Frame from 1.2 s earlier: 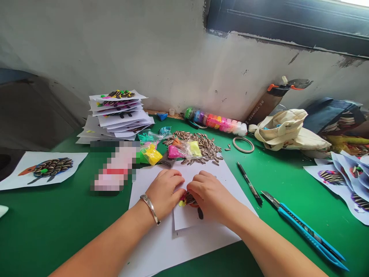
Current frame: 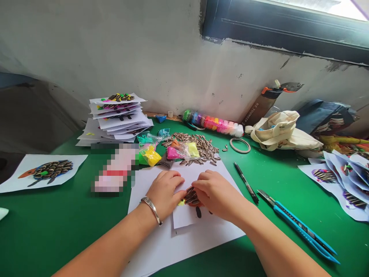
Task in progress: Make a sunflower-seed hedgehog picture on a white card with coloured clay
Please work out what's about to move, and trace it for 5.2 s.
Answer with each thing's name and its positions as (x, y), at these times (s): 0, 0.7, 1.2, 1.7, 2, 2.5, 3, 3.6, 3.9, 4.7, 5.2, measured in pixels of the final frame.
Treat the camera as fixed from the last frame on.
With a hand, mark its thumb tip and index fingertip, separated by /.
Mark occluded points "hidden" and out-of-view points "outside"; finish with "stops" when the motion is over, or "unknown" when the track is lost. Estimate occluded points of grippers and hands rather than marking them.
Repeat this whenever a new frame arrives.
striped sunflower seed: hidden (215, 161) (209, 162) (198, 187) (197, 187) (196, 187) (197, 185) (197, 185) (197, 185) (197, 185) hidden
left hand: (184, 191)/(185, 184) (188, 190)/(186, 183) (186, 187)/(186, 183) (186, 188)/(186, 184) (187, 188)/(187, 183) (190, 193)/(192, 189) (188, 193)/(192, 189) (189, 195)/(192, 187) stops
right hand: (199, 188)/(200, 197) (221, 167)/(214, 167) (216, 167)/(208, 168) (206, 187)/(200, 189) (204, 186)/(199, 191) (199, 187)/(198, 194) (205, 188)/(203, 193) (205, 188)/(203, 193) (204, 189)/(204, 195) (205, 187)/(204, 196) (220, 163)/(215, 162)

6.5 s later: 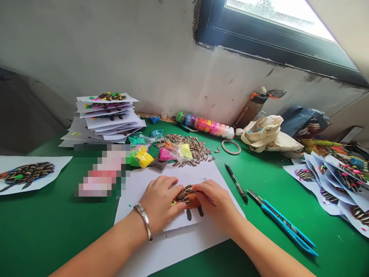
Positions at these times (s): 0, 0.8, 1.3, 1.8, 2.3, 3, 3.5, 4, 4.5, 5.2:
right hand: (199, 192)/(192, 192) (198, 193)/(191, 194) (199, 193)/(192, 194) (197, 191)/(192, 197) (196, 192)/(191, 199) (197, 193)/(193, 196) (197, 192)/(193, 195) (196, 193)/(192, 196) (209, 180)/(205, 179) (213, 165)/(208, 165)

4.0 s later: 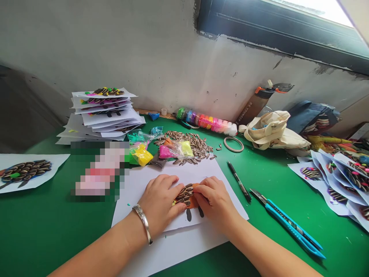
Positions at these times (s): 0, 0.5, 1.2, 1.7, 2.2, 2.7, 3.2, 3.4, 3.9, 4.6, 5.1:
striped sunflower seed: hidden hidden (208, 158) (209, 157) (205, 159) (205, 174) (192, 199) stops
right hand: (196, 192)/(193, 196) (210, 178)/(206, 177) (214, 163)/(209, 163) (213, 162)/(207, 158) (211, 163)/(204, 161) (211, 174)/(204, 173) (200, 197)/(192, 197) (198, 197)/(191, 198) (197, 197)/(191, 200) (201, 198)/(198, 203) (200, 198)/(198, 206)

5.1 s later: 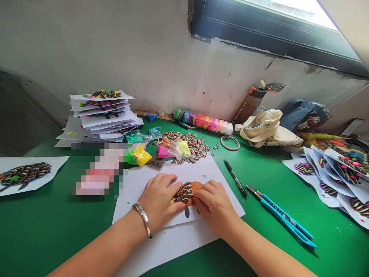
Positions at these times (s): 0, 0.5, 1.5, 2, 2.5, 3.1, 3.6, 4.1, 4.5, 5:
striped sunflower seed: hidden hidden hidden hidden (203, 152) (206, 164) (195, 199) (193, 200) stops
right hand: (197, 195)/(196, 203) (197, 195)/(194, 201) (205, 183)/(202, 185) (217, 153)/(212, 154) (206, 155)/(202, 156) (208, 166)/(205, 168) (200, 200)/(193, 201) (199, 199)/(190, 201) (195, 200)/(188, 202) (199, 199)/(195, 203)

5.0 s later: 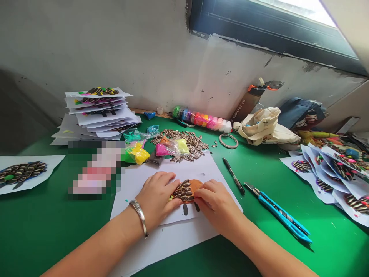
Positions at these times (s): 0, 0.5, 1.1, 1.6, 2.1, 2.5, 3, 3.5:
left hand: (178, 198)/(181, 185) (178, 198)/(181, 184) (180, 198)/(180, 184) (170, 194)/(174, 191) (171, 202)/(174, 189) (171, 204)/(173, 189) (171, 209)/(173, 191) (171, 209)/(175, 194)
right hand: (197, 196)/(193, 201) (196, 197)/(193, 203) (201, 190)/(197, 196) stops

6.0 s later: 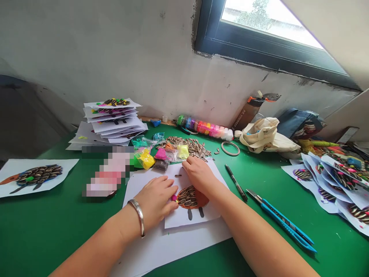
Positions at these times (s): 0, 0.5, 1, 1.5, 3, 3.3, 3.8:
left hand: (175, 203)/(178, 195) (174, 196)/(178, 200) (174, 196)/(181, 199) (173, 195)/(180, 200) (177, 193)/(177, 198) (177, 192)/(177, 198) (176, 195)/(178, 198)

